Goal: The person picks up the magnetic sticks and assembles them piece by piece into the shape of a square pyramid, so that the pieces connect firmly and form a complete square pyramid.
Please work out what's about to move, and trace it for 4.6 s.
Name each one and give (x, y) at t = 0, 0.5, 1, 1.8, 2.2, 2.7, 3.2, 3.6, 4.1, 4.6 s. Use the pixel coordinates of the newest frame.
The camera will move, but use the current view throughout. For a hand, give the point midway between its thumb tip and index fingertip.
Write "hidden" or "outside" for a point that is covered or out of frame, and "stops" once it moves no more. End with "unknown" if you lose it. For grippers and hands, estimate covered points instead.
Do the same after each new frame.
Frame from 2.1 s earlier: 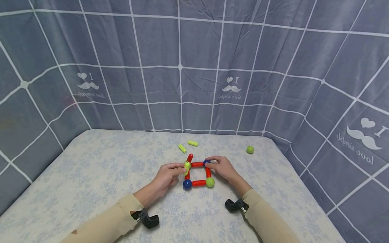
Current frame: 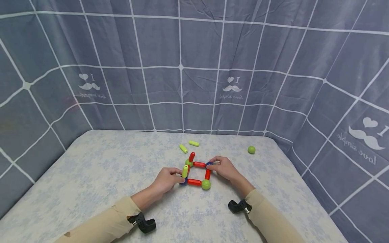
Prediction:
lime green magnetic stick: (185, 171) (183, 168) (182, 163) (186, 158) stops
red magnetic stick: (191, 157) (195, 157) (199, 157) (204, 159) stops
left hand: (183, 178) (180, 174) (179, 168) (181, 162) (182, 162) (182, 162) (182, 162) (181, 160) (180, 153) (181, 149)
right hand: (205, 166) (208, 170) (209, 178) (206, 174) (201, 162) stops

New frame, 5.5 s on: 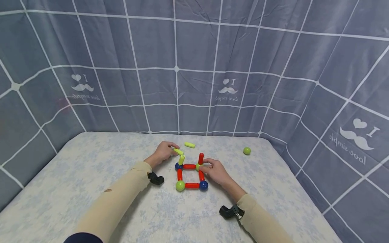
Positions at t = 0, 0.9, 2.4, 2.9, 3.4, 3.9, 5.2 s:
lime green magnetic stick: (179, 152) (181, 153) (177, 152) (176, 155) (174, 160) (177, 166) (182, 176)
left hand: (176, 152) (178, 154) (176, 153) (173, 154) (172, 159) (175, 166) (180, 177)

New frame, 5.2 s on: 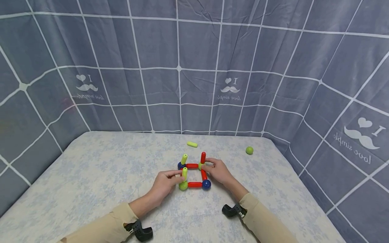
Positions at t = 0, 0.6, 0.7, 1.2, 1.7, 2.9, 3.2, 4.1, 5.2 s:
lime green magnetic stick: (184, 159) (188, 157) (190, 156) (197, 156) (204, 159) stops
lime green magnetic stick: (184, 175) (183, 171) (182, 170) (183, 163) (186, 161) (187, 160) (185, 159) stops
red magnetic stick: (203, 158) (207, 160) (208, 162) (211, 169) (209, 175) stops
left hand: (182, 175) (180, 177) (179, 176) (178, 169) (181, 164) (186, 163) (184, 162) (179, 159) (188, 144)
right hand: (200, 164) (202, 168) (203, 170) (206, 177) (204, 184) (202, 163) stops

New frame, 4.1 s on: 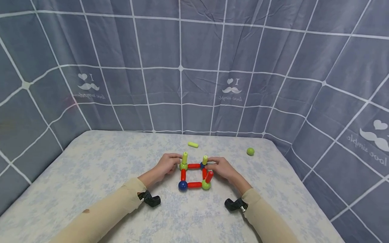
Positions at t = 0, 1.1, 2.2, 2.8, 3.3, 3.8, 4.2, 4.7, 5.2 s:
lime green magnetic stick: (193, 144) (194, 143) (193, 144) (187, 148) (181, 153) (179, 156) (180, 157) (180, 153) (181, 153)
left hand: (180, 160) (189, 144) (187, 145) (182, 148) (177, 154) (180, 154) (180, 155) (180, 151) (179, 151)

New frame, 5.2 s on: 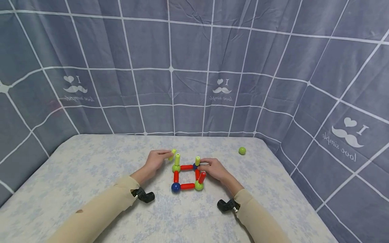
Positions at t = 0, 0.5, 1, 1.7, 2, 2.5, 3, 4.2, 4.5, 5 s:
lime green magnetic stick: (172, 155) (171, 157) (171, 163) (177, 177) (178, 179) (176, 179) (175, 177) stops
red magnetic stick: (202, 178) (202, 178) (202, 178) (202, 178) (202, 178) (202, 178) (200, 179) (193, 174) stops
left hand: (170, 153) (168, 156) (168, 162) (175, 176) (175, 178) (174, 178) (175, 179) (179, 175) (173, 166) (176, 160)
right hand: (195, 165) (194, 166) (195, 166) (194, 166) (194, 166) (198, 165) (198, 182) (191, 178) (197, 164) (195, 161)

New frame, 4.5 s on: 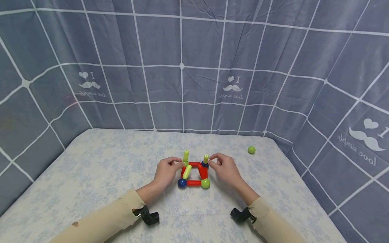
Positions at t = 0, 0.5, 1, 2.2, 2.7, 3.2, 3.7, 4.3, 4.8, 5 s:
lime green magnetic stick: (206, 159) (205, 159) (202, 159) (199, 163) (201, 164) stops
lime green magnetic stick: (186, 156) (186, 157) (187, 160) (186, 164) stops
left hand: (182, 163) (184, 157) (186, 161) (182, 166) (183, 165) (184, 173) (186, 175) (186, 175) (182, 180) (182, 181)
right hand: (206, 162) (203, 159) (200, 161) (199, 163) (202, 166) (201, 173) (198, 177) (199, 176) (211, 163) (219, 157)

